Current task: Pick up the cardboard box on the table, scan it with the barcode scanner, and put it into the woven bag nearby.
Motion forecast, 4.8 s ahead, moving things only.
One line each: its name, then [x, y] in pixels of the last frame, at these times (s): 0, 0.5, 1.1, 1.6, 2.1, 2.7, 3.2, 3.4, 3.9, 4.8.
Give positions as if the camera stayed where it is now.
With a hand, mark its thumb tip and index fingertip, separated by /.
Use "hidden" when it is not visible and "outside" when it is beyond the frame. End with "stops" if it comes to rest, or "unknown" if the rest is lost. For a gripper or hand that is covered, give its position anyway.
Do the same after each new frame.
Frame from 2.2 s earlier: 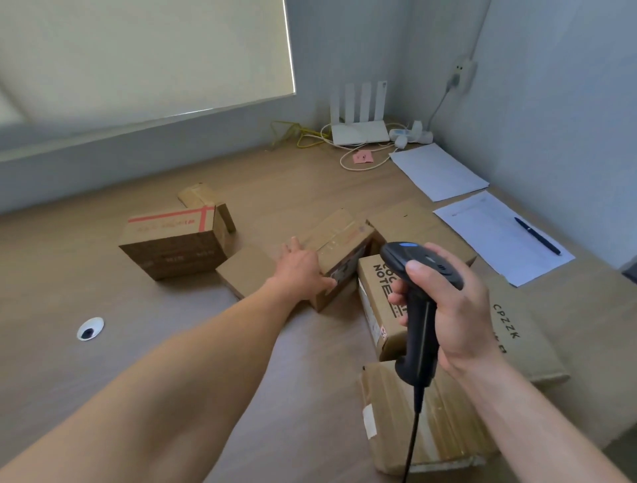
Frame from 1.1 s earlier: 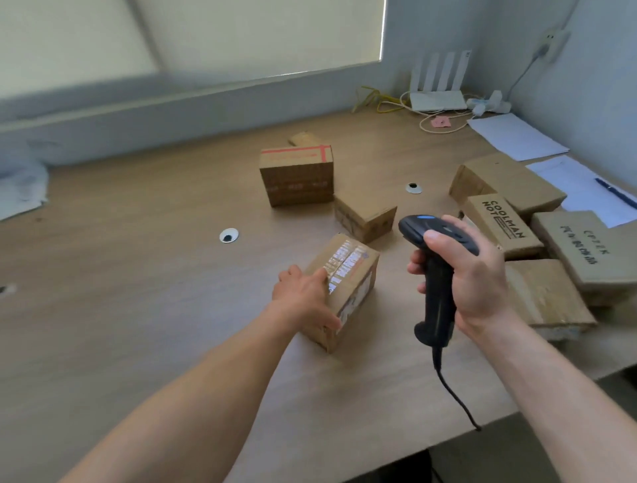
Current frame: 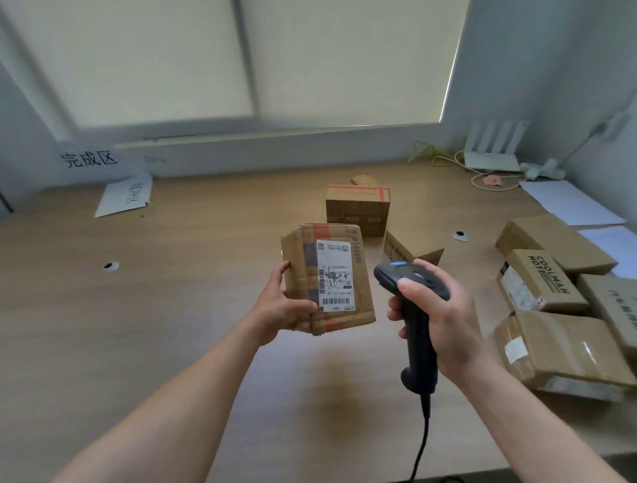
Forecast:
black handheld barcode scanner: [417, 319] [437, 316] [455, 340] [460, 351] [458, 352] [358, 364] outside outside outside outside
cardboard box with red and blue tape: [328, 278] [332, 257] [329, 243] [320, 245] [313, 245] [236, 270] outside outside outside outside
left hand: [318, 310]/[293, 265] [326, 295]/[296, 248] [329, 283]/[294, 237] [324, 287]/[284, 241] [315, 292]/[276, 245] [218, 326]/[179, 279] outside outside outside outside
right hand: [395, 279]/[410, 255] [419, 280]/[419, 250] [433, 303]/[426, 270] [434, 317]/[424, 279] [434, 322]/[422, 280] [335, 336]/[334, 282] outside outside outside outside

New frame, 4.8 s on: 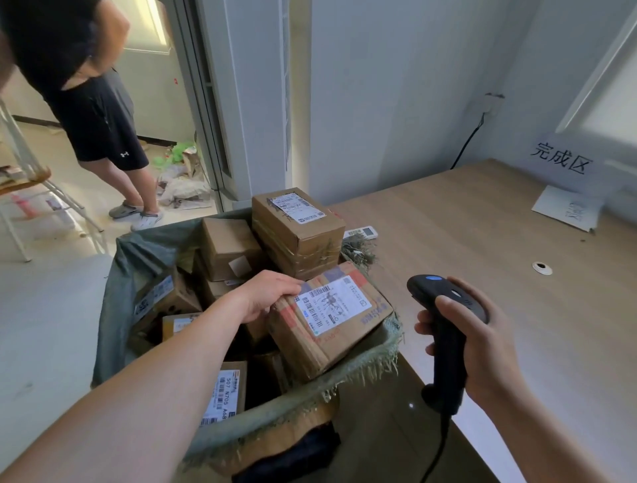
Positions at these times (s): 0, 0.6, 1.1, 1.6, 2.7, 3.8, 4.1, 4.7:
black handheld barcode scanner: [448, 335] [457, 340] outside hidden hidden hidden hidden hidden
left hand: [296, 290]/[306, 289] [328, 275]/[323, 263] [468, 320]/[459, 299] outside unknown
right hand: [434, 301]/[443, 274] [444, 306]/[452, 280] outside unknown

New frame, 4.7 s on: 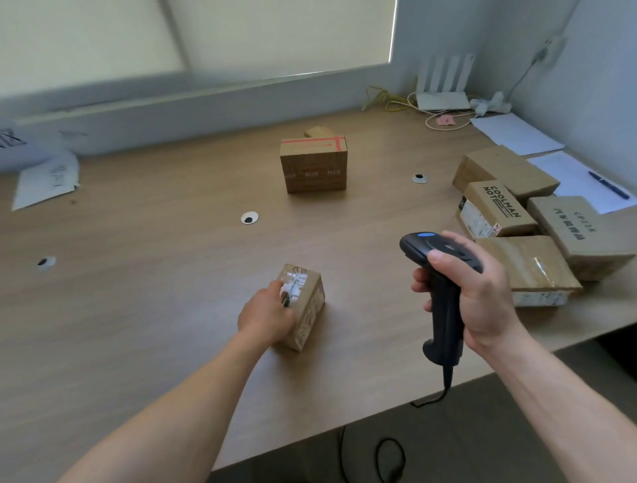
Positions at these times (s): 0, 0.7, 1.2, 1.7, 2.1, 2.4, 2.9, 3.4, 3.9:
black handheld barcode scanner: [445, 290] [352, 287] [269, 285] [261, 307] [267, 334] [237, 366] outside hidden hidden
small cardboard box marked 1512: [298, 305] [267, 267] [189, 244] [152, 257] [132, 285] [83, 330] outside hidden hidden
left hand: [287, 308]/[281, 287] [258, 292]/[242, 254] [191, 278]/[170, 233] [165, 291]/[135, 242] [152, 316]/[112, 264] [115, 354]/[65, 301] outside unknown
right hand: [429, 252]/[436, 229] [331, 248]/[351, 219] [235, 247]/[258, 210] [215, 268]/[234, 225] [216, 301]/[228, 244] [179, 349]/[192, 261] outside unknown

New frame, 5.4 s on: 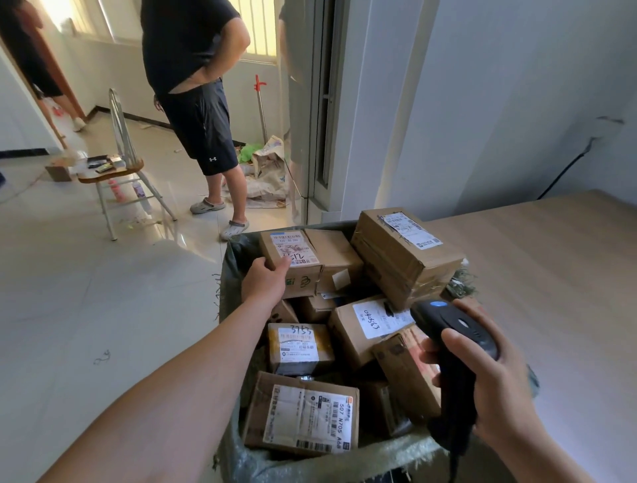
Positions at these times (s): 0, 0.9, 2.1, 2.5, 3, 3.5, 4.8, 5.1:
small cardboard box marked 1512: [290, 260] [392, 392] hidden hidden hidden hidden hidden hidden
left hand: [285, 254]/[274, 258] outside unknown

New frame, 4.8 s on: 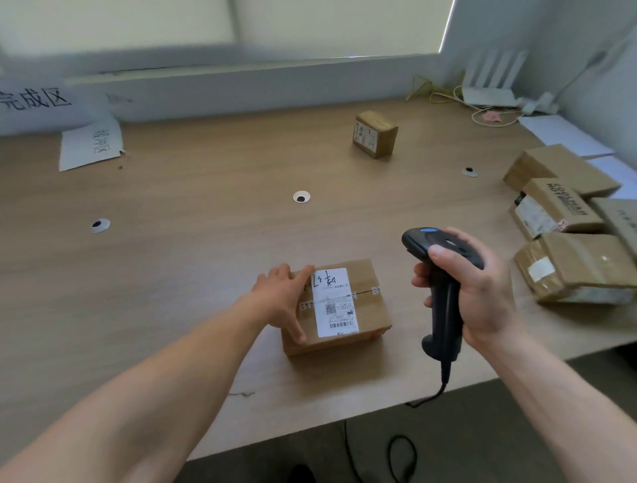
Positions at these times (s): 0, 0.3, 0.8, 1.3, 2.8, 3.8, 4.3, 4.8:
black handheld barcode scanner: [444, 286] [431, 279] [435, 272] [402, 267] [308, 365] outside outside outside
cardboard box with red stripes: [334, 306] [339, 311] [346, 342] [306, 248] [121, 292] outside outside outside
left hand: [304, 342]/[309, 262] [309, 335]/[304, 266] [317, 354]/[327, 316] [276, 285]/[263, 224] [4, 382]/[26, 255] outside unknown
right hand: [425, 248]/[437, 226] [419, 239]/[429, 216] [424, 232]/[437, 204] [381, 223]/[402, 195] [257, 392]/[242, 300] outside unknown

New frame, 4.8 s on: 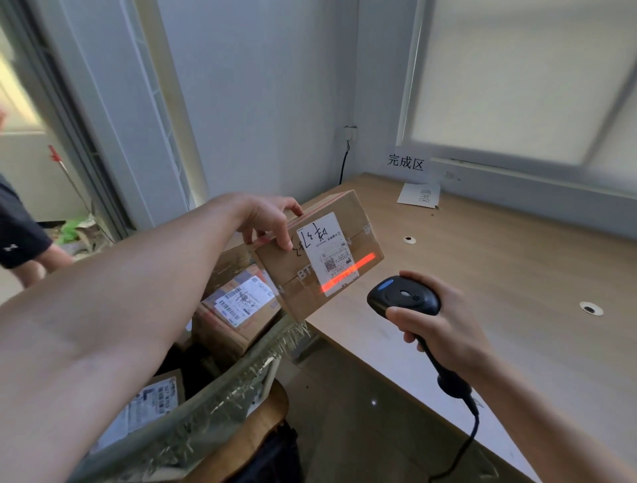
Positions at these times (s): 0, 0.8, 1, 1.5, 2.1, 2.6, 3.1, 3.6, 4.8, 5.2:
black handheld barcode scanner: [418, 325] [447, 306] [451, 308] [462, 321] [421, 327] [280, 310] [191, 329] [198, 330] [208, 326] [202, 327]
cardboard box with red stripes: [318, 255] [330, 254] [328, 257] [326, 266] [287, 278] [167, 265] [100, 341] [114, 325] [100, 353] [100, 352]
left hand: [283, 250]/[303, 222] [296, 259]/[305, 226] [295, 262]/[303, 228] [291, 272]/[299, 237] [247, 290]/[257, 250] [131, 291]/[130, 267] [59, 361]/[66, 347] [72, 330]/[89, 318] [56, 325]/[71, 313] [103, 346]/[93, 316]
right hand: [390, 318]/[395, 275] [424, 303]/[420, 258] [427, 306]/[419, 263] [440, 320]/[425, 277] [397, 329]/[387, 277] [260, 302]/[261, 261] [155, 320]/[171, 276] [175, 320]/[180, 285] [187, 317]/[194, 286] [176, 317]/[191, 289]

